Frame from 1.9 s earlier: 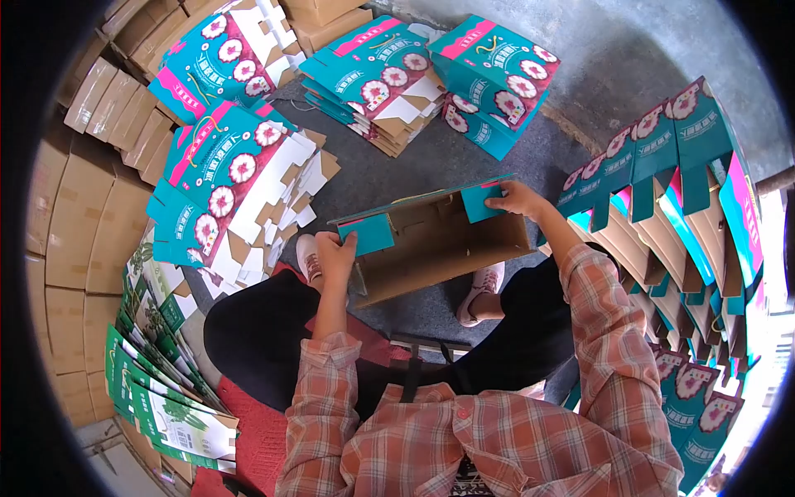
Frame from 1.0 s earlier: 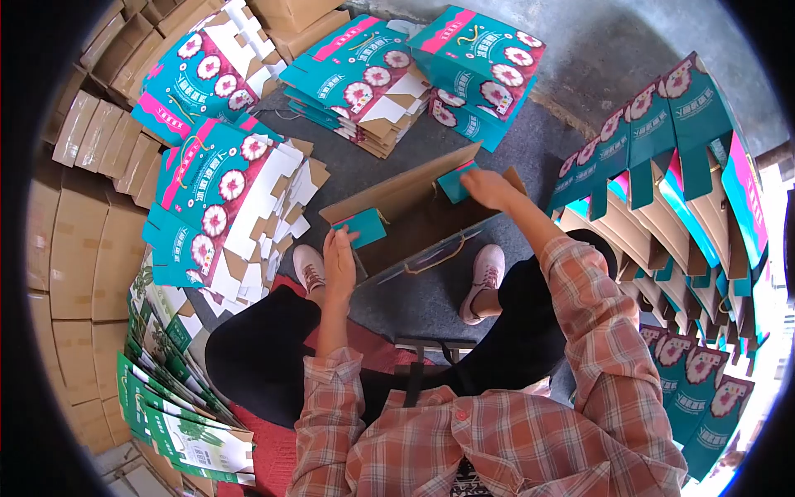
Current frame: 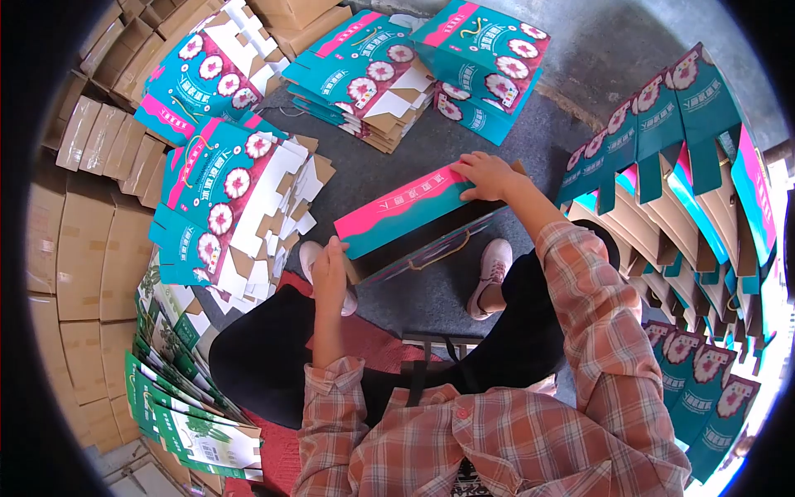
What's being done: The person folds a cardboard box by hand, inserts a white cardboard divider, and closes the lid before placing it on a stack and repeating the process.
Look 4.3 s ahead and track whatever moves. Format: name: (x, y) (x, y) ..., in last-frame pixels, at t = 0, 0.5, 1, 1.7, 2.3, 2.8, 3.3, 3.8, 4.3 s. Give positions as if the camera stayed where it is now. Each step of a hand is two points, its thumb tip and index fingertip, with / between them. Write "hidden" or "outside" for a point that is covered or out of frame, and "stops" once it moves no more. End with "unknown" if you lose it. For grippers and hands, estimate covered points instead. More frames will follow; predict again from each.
stack of assembled teal boxes: (665, 193) (665, 193) (665, 193) (665, 193) (665, 193) (665, 193) (667, 217) (652, 237) (657, 247)
left hand: (331, 237)/(344, 244) (366, 246)/(337, 222) (366, 247)/(329, 222) (340, 240)/(356, 244) (366, 240)/(347, 234) (509, 270)/(504, 226) (582, 285)/(582, 268) (588, 280)/(600, 262) (600, 292)/(610, 274)
right hand: (464, 197)/(455, 163) (463, 199)/(449, 159) (468, 198)/(478, 193) (469, 201)/(486, 151) (466, 173)/(474, 142) (524, 177)/(533, 172) (552, 187)/(553, 177) (565, 199)/(566, 190) (572, 203)/(573, 194)

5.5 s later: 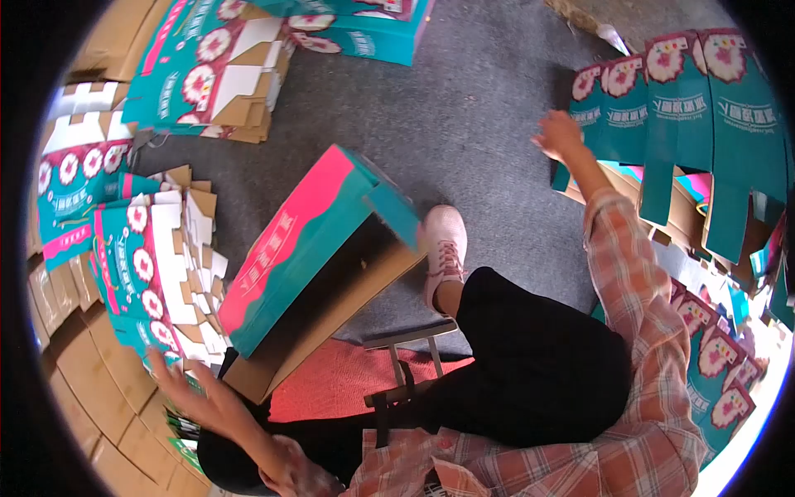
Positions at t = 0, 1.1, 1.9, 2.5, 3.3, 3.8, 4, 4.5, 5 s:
teal and pink cardboard gift box: (317, 267) (320, 203) (284, 148) stops
stack of assembled teal boxes: (677, 143) (677, 143) (677, 143) (677, 143) (664, 166) (685, 189) (683, 232) (660, 326) (640, 342)
stack of assembled teal boxes: (702, 360) (702, 360) (676, 365) (681, 347) (704, 354) (704, 354) (704, 354) hidden hidden
left hand: (189, 356)/(159, 344) (200, 268)/(206, 243) (251, 383)/(245, 308) (523, 449)/(519, 425) (536, 451)/(529, 423) (519, 459)/(503, 427) (503, 465)/(487, 435) (451, 474)/(454, 476) (503, 471)/(509, 476)
right hand: (535, 137)/(542, 124) (494, 179)/(443, 130) (600, 299)/(606, 296) (616, 307)/(623, 306) (628, 213)/(616, 201) (624, 228)/(619, 220) (615, 260)/(611, 254) (578, 336)/(574, 331) (569, 346)/(566, 341)

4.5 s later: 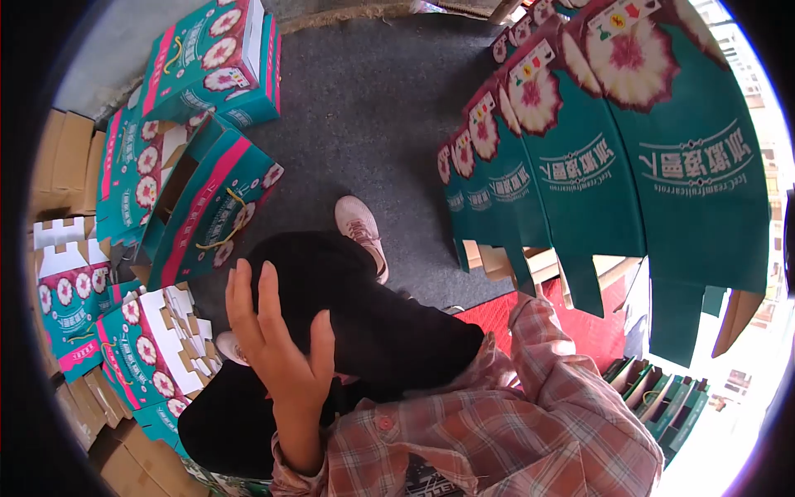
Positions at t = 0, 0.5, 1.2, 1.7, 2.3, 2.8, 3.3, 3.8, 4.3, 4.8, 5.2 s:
teal and pink cardboard gift box: (211, 203) (211, 203) (211, 203) (211, 203) (203, 209) (242, 187) (406, 29) (439, 92) (444, 77) (435, 65) (435, 65)
stack of assembled teal boxes: (596, 180) (602, 212) (598, 205) (610, 199) stops
left hand: (310, 309)/(268, 262) (363, 294)/(314, 251) (350, 319)/(298, 268) (227, 359)/(195, 329) (226, 374)/(192, 350) (231, 383)/(198, 360) (244, 353)/(216, 325) (253, 333)/(233, 299) (251, 332)/(233, 296) (244, 352)/(213, 323) (169, 447)/(158, 443)
right hand: (526, 241)/(519, 239) (536, 262)/(531, 260) (534, 283)/(528, 282) (432, 268)/(435, 269) (178, 226)/(159, 206) (225, 176)/(227, 170) (422, 48)/(413, 43) (451, 141)/(446, 138) (455, 109)/(451, 110) (455, 107)/(450, 105) (416, 127)/(411, 134)

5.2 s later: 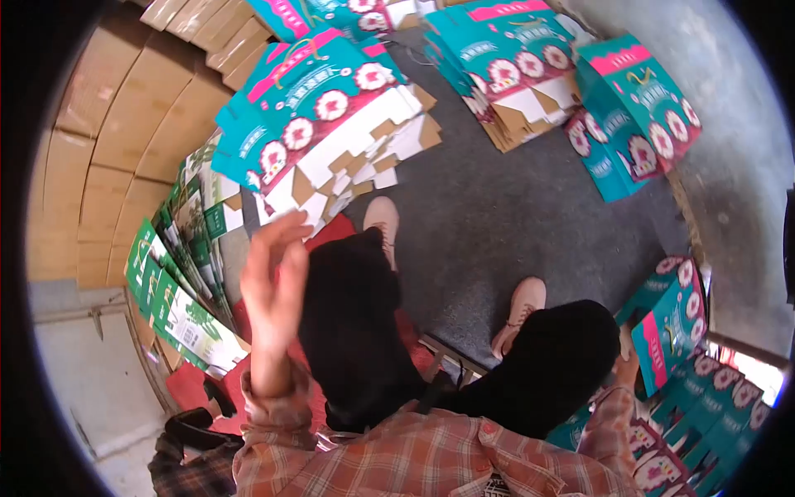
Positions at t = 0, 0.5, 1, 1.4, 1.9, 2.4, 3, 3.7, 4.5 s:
teal and pink cardboard gift box: (317, 118) (309, 122) (311, 121) (308, 113) (404, 117) (525, 236) (521, 245) (532, 254) (539, 238)
left hand: (307, 247)/(293, 214) (296, 201)/(262, 193) (293, 178)/(261, 177) (276, 188)/(274, 186) (304, 159)/(313, 158) (457, 341)/(465, 334) (450, 318)/(435, 282) (504, 358)/(515, 313) (498, 347)/(504, 313)
right hand: (628, 333)/(619, 329) (610, 286)/(602, 283) (656, 237)/(648, 230) (598, 215)/(582, 202) (553, 217)/(537, 224) (607, 277)/(601, 246) (605, 293)/(602, 255) (611, 272)/(606, 237) (609, 270)/(601, 238)

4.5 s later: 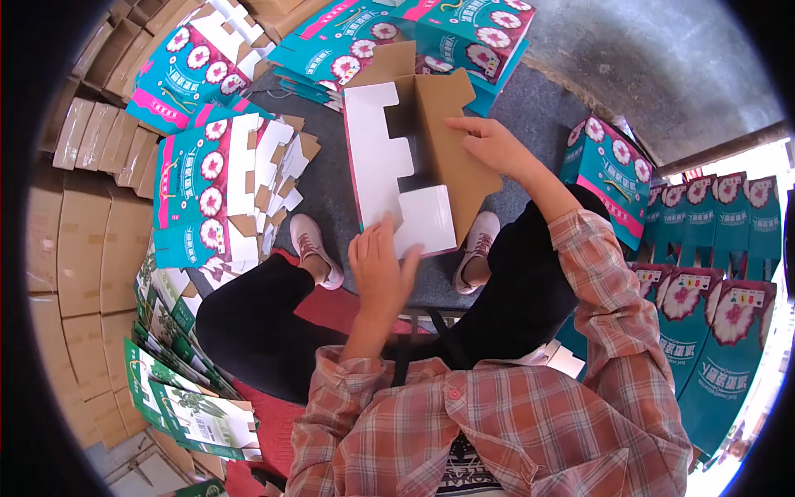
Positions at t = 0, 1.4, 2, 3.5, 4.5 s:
teal and pink cardboard gift box: (416, 162) (345, 168) (342, 172) (349, 147) (398, 175)
left hand: (414, 251)/(392, 214) (318, 215)/(280, 200) (350, 223)/(329, 198) (252, 215)/(276, 192) (351, 214)/(341, 208)
right hand: (467, 138)/(447, 122) (405, 128)/(409, 110) (400, 170)/(377, 144) (480, 63)/(450, 95) (450, 109)/(463, 111)

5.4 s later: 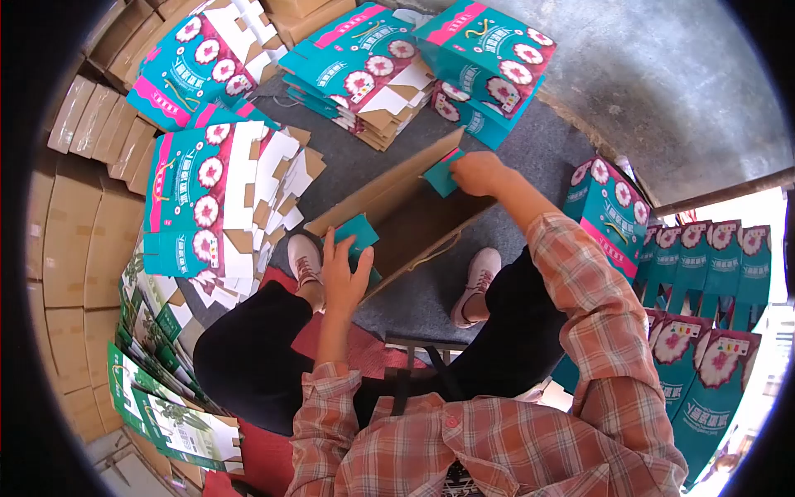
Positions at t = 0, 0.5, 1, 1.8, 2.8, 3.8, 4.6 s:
teal and pink cardboard gift box: (404, 217) (410, 218) (418, 224) (408, 225) (411, 224) (625, 205) (628, 213)
left hand: (368, 249)/(347, 231) (358, 252)/(350, 242) (334, 269)/(339, 261) (372, 267)/(326, 238) (338, 260)/(340, 261) (587, 225)/(579, 192) (568, 215)/(567, 195)
right hand: (454, 178)/(463, 174) (465, 143)/(473, 149) (462, 171)/(466, 143) (470, 157)/(482, 131) (456, 196)/(475, 161) (666, 261)/(659, 260) (629, 254)/(621, 255)

